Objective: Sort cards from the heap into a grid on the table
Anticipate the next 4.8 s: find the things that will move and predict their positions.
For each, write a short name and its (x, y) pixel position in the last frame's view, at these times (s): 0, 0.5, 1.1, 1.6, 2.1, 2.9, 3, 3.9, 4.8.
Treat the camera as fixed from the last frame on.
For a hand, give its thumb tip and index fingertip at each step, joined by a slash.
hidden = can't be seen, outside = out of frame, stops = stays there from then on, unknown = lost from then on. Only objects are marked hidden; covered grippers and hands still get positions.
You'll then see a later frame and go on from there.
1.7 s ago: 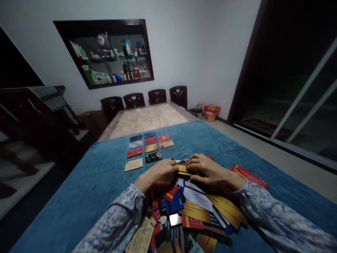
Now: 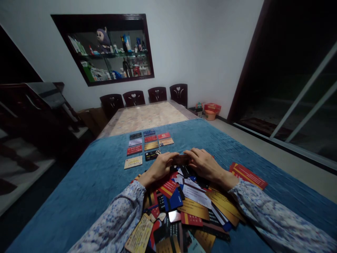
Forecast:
gold card: (181, 159) (181, 157) (182, 157) (175, 150) (155, 143) (151, 146) stops
left hand: (172, 162)/(180, 156) (171, 159)/(180, 153) (173, 161)/(178, 149) (168, 155)/(172, 145) (148, 150)/(153, 141) (145, 151)/(147, 148) stops
right hand: (190, 161)/(183, 154) (188, 159)/(183, 153) (190, 160)/(184, 152) (183, 153)/(177, 146) (163, 147)/(160, 141) (158, 149)/(157, 145) stops

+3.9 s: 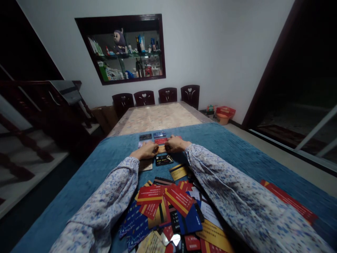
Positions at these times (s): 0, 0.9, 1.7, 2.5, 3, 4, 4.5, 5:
black card with white text: hidden hidden hidden (204, 175) (199, 172) (197, 174) (193, 173) (187, 165)
left hand: (155, 153)/(156, 154) (155, 154)/(157, 153) (172, 155)/(177, 147) (209, 196)/(216, 189) (206, 193)/(201, 184) (198, 187)/(192, 184) (184, 178)/(188, 182) (178, 167)/(182, 171)
right hand: (168, 151)/(167, 150) (168, 150)/(168, 148) (192, 151)/(194, 154) (207, 177)/(198, 173) (208, 174)/(201, 174) (204, 177)/(197, 174) (200, 169)/(195, 170) (197, 162)/(191, 160)

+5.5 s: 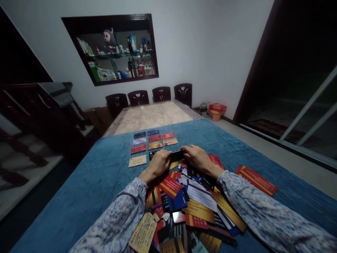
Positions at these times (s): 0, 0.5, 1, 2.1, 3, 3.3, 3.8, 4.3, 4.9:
black card with white text: (176, 156) (177, 154) (178, 153) (168, 147) (142, 135) stops
left hand: (169, 157)/(174, 156) (168, 160)/(173, 151) (167, 159)/(173, 149) (162, 155)/(164, 145) (138, 141)/(140, 137) (136, 139)/(138, 135) (137, 140)/(139, 137) stops
right hand: (185, 155)/(181, 151) (186, 157)/(179, 149) (185, 156)/(178, 147) (177, 152)/(172, 144) (150, 138)/(148, 134) (147, 137)/(145, 133) stops

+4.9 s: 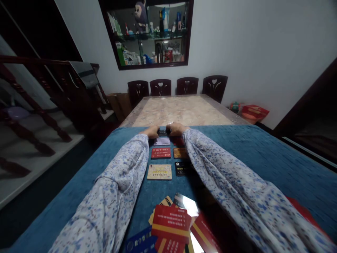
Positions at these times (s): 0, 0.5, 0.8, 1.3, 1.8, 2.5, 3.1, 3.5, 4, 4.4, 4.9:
red card: hidden hidden hidden hidden hidden (303, 229) (303, 229) (292, 228) (293, 234) (294, 236) (290, 234)
left hand: (157, 137)/(160, 134) (155, 135)/(160, 130) (157, 135)/(162, 126) (171, 144)/(178, 137) (207, 173)/(218, 165) (256, 221)/(266, 209) (277, 233)/(274, 207) (270, 228)/(271, 205) (266, 228)/(272, 214) (262, 228)/(262, 220) (265, 236)/(254, 226)
right hand: (170, 136)/(167, 131) (172, 134)/(167, 128) (178, 134)/(172, 128) (194, 144)/(188, 138) (224, 167)/(214, 160) (276, 197)/(270, 192) (285, 219)/(281, 216) (273, 222)/(259, 210) (277, 230)/(259, 218) (286, 240)/(272, 224) (286, 240)/(272, 226)

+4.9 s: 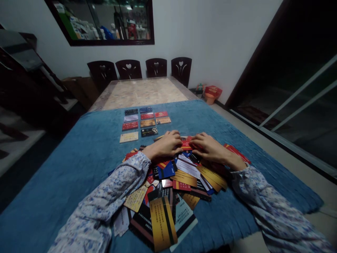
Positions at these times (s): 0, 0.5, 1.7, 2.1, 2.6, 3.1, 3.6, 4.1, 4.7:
red card: (186, 143) (185, 143) (185, 138) (185, 138) (186, 137) (179, 134) (160, 131) (148, 118) (146, 116)
right hand: (192, 151)/(190, 148) (191, 149)/(188, 149) (192, 142)/(186, 134) (190, 142)/(186, 133) (189, 141)/(188, 131) (186, 138)/(184, 129) (169, 135)/(166, 126) (156, 122)/(153, 115) (152, 119)/(151, 115)

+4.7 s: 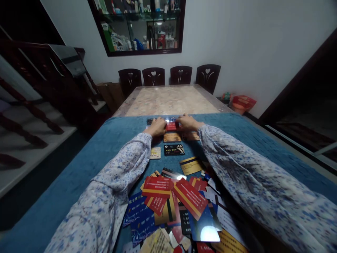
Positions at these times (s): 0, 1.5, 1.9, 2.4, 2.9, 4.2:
right hand: (177, 130)/(176, 126) (177, 130)/(174, 127) (178, 131)/(177, 129) (180, 129)/(177, 124) (209, 134)/(206, 134) (275, 183)/(241, 165)

